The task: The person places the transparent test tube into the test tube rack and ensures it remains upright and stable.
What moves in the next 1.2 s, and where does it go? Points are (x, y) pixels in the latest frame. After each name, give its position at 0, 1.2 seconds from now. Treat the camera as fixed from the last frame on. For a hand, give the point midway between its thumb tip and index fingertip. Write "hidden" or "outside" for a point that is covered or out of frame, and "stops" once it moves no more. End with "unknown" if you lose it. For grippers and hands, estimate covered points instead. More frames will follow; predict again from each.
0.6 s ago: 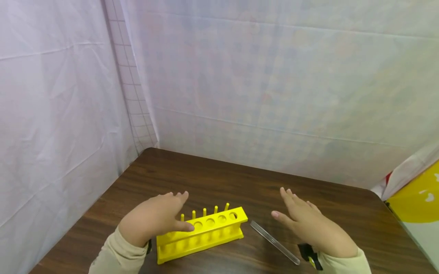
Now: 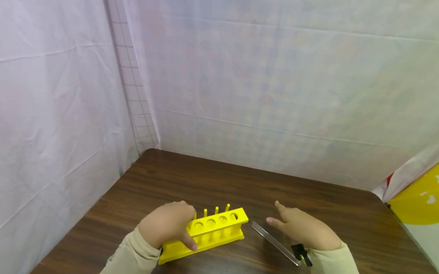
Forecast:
right hand: (275, 209) (266, 228)

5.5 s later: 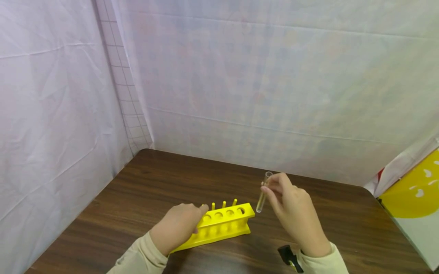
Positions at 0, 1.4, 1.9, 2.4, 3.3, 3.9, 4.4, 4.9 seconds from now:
transparent test tube: (264, 193) (247, 199) (246, 202) (244, 205) (243, 209) stops
right hand: (270, 185) (255, 193) (253, 196) (253, 197) (251, 201) stops

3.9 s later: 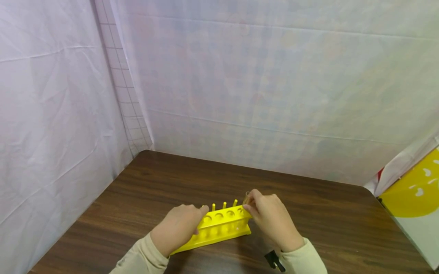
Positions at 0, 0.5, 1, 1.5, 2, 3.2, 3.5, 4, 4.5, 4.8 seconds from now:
left hand: (208, 223) (208, 223) (208, 223) (208, 222) (208, 223) (205, 223) (203, 213) (183, 190) unknown
right hand: (250, 203) (250, 203) (250, 204) (250, 205) (250, 205) (250, 206) (256, 204) (287, 183) (291, 177) (295, 175)

